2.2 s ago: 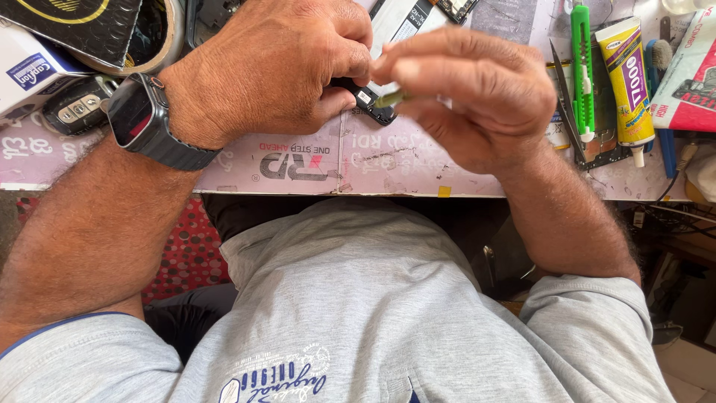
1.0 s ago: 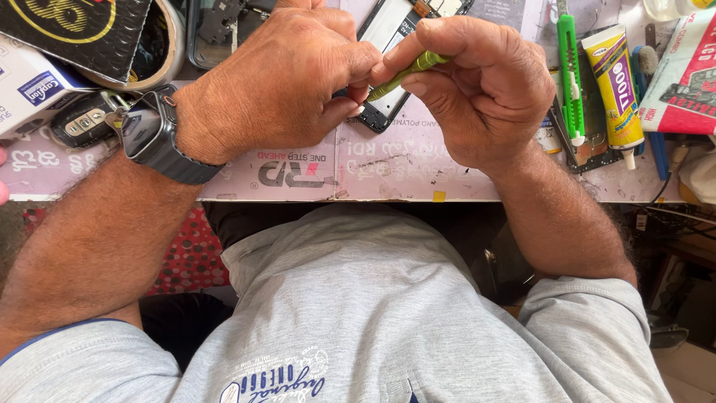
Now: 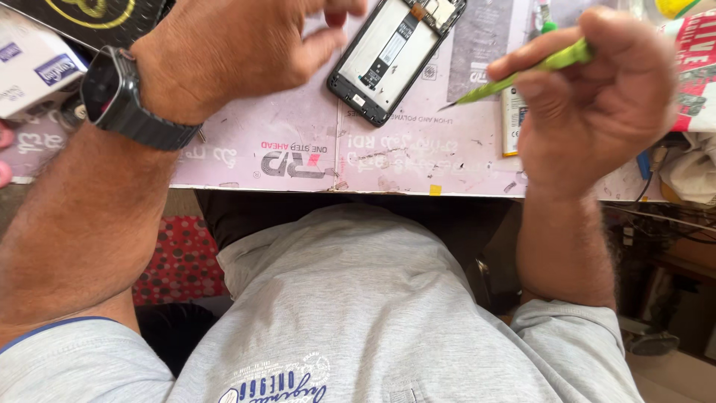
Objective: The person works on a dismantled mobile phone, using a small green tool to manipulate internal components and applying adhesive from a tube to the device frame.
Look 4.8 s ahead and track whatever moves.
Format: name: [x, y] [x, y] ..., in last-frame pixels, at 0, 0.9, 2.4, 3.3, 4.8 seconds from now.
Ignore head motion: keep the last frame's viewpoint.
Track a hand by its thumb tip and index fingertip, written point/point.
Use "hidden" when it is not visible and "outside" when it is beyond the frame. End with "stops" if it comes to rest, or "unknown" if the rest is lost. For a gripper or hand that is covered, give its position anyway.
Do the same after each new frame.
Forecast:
lime-green precision screwdriver: [520, 76] [415, 60] [368, 60] hidden hidden
left hand: [343, 39]/[340, 22] [342, 92]/[333, 59] [342, 96]/[340, 61] [341, 89]/[355, 49] [342, 87]/[377, 41]
right hand: [531, 77]/[590, 17] [427, 72]/[473, 8] [387, 68]/[386, 41] [371, 59]/[369, 34] [379, 63]/[379, 21]

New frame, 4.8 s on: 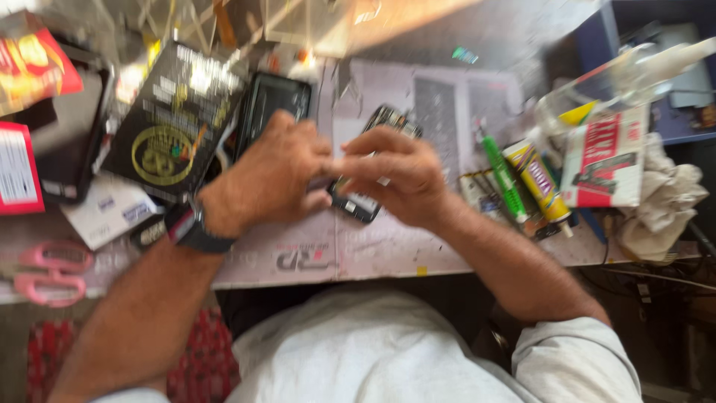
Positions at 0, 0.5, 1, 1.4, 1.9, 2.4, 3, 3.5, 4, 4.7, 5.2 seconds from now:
lime-green precision screwdriver: hidden [346, 182] [343, 179] [341, 180] [339, 182] [342, 177] [343, 178] [342, 175] [344, 168] [400, 136] [434, 137]
left hand: [327, 203]/[348, 174] [317, 201]/[323, 185] [315, 202]/[324, 182] [316, 201]/[324, 179] [317, 200]/[324, 178] [319, 197]/[330, 173] [319, 201]/[326, 183] [318, 201]/[324, 185] [316, 201]/[326, 183] [332, 194]/[341, 169] [342, 175]/[346, 166]
right hand: [345, 188]/[339, 167] [339, 183]/[340, 169] [336, 183]/[338, 164] [333, 183]/[337, 169] [329, 185]/[331, 167] [332, 184]/[335, 163] [335, 182]/[336, 157] [338, 180]/[337, 152] [347, 164]/[348, 142] [409, 133]/[425, 104] [521, 124]/[510, 137]

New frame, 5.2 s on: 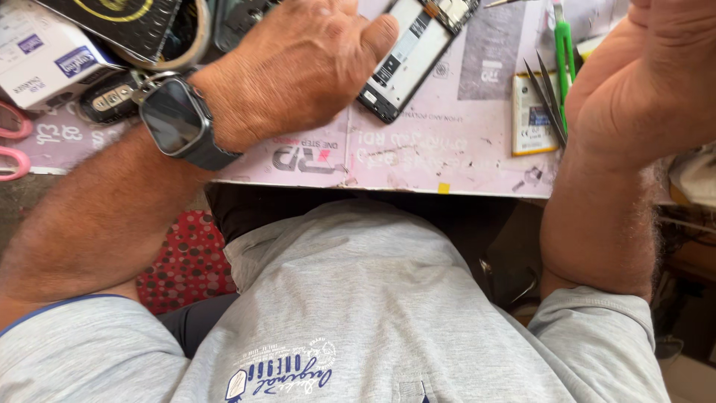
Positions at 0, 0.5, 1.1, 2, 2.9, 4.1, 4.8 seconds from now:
lime-green precision screwdriver: [509, 1] [536, 33] [495, 57] [479, 57] [493, 86] stops
green utility knife with white end: [565, 67] [565, 67] [565, 67] [565, 67] [565, 67] [566, 39] [557, 52]
dark metal tweezers: [549, 101] [549, 101] hidden hidden [532, 70] [511, 94] [511, 94]
left hand: [366, 48]/[374, 34] [376, 68]/[392, 52] [349, 93]/[346, 80] [348, 77]/[359, 62] [346, 26]/[364, 20] [378, 42]/[381, 23] [344, 98]/[355, 78]
right hand: outside/[645, 10] [597, 21]/[600, 24] [507, 60]/[553, 3] [485, 43]/[531, 5] [535, 85]/[548, 79] [546, 62]/[562, 55] [552, 78]/[565, 65]

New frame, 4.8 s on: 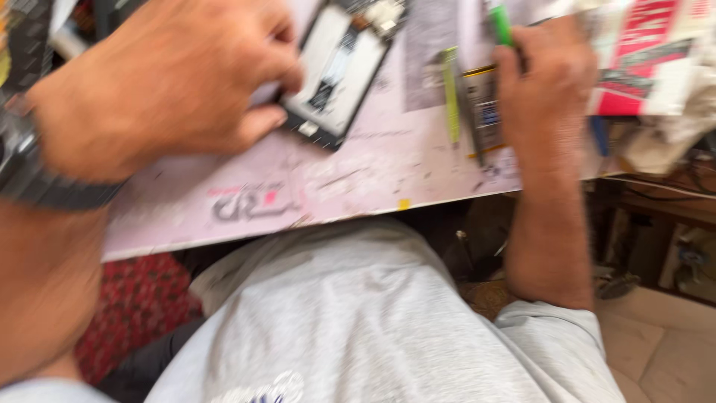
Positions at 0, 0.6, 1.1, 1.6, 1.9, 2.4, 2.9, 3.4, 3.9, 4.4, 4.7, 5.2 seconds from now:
green utility knife with white end: [503, 34] [540, 59] [451, 128] [387, 113] [369, 108] [365, 114] [387, 91] [385, 78] [388, 69] [386, 62] [387, 57] [411, 102]
left hand: [276, 116]/[286, 90] [271, 117]/[281, 102] [273, 114]/[276, 89] [274, 106]/[274, 81] [275, 105]/[277, 85] [274, 108]/[278, 84] [276, 106]/[283, 77] [277, 99]/[285, 74] [280, 106]/[292, 88] [275, 96]/[291, 88] [278, 95]/[288, 88] [268, 96]/[285, 89]
right hand: [502, 57]/[513, 41] [545, 38]/[549, 9] [396, 134]/[391, 112] [357, 127]/[359, 108] [344, 127]/[344, 105] [337, 131]/[336, 107] [354, 110]/[348, 97] [356, 93]/[351, 86] [360, 84]/[355, 83] [357, 77]/[355, 78] [360, 70]/[358, 79] [382, 112]/[381, 80]

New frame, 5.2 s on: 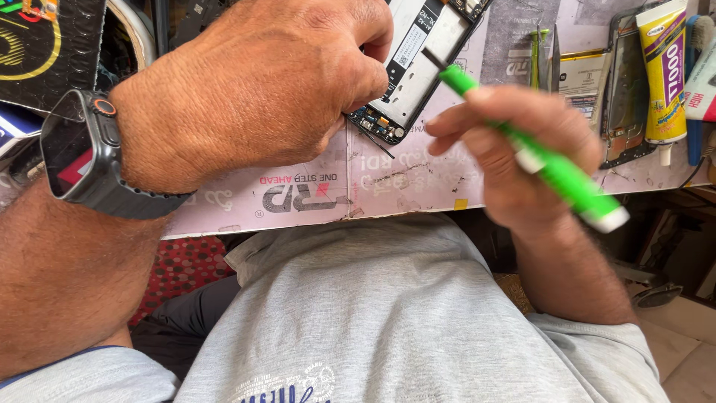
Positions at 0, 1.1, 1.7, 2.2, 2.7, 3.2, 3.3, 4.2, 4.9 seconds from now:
green utility knife with white end: [528, 148] [487, 127] [474, 132] stops
small black phone speaker cover: hidden [363, 99] [387, 108] [372, 113] stops
left hand: [336, 98]/[356, 93] [355, 81]/[356, 77] [360, 73]/[367, 63] [345, 79]/[362, 71] [344, 84]/[357, 75] [344, 79]/[348, 74] [347, 80]/[348, 77] [343, 83]/[353, 77] [349, 83]/[364, 79]
right hand: [472, 138]/[476, 98] [481, 123]/[464, 101] [494, 117]/[493, 118] [498, 126]/[511, 126] [498, 124]/[514, 125] [503, 117]/[517, 120] [502, 117]/[517, 120] [507, 114]/[522, 118] [502, 113]/[516, 113]

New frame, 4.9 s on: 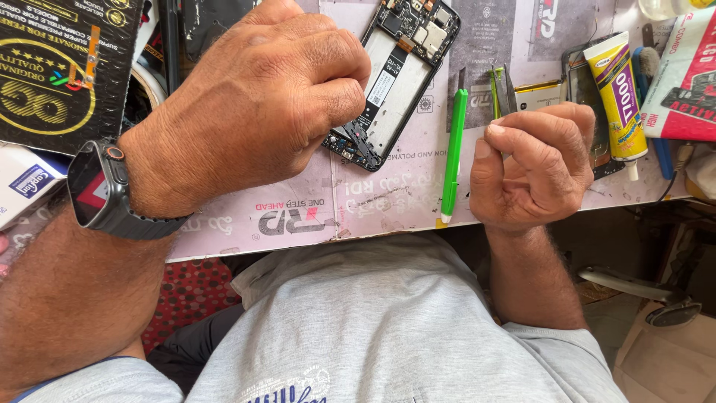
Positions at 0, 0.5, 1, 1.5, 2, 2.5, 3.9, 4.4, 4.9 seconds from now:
small black phone speaker cover: [358, 140] [357, 140] [358, 139] [358, 138] [356, 138] [356, 141] [355, 143] [372, 139] [391, 134]
right hand: [480, 132]/[491, 132] [480, 133]/[495, 132] [482, 134]/[495, 131] [483, 133]/[498, 131] [484, 134]/[501, 130] [483, 134]/[503, 131] [485, 140]/[505, 132] [405, 182]/[450, 140] [391, 151]/[407, 141]

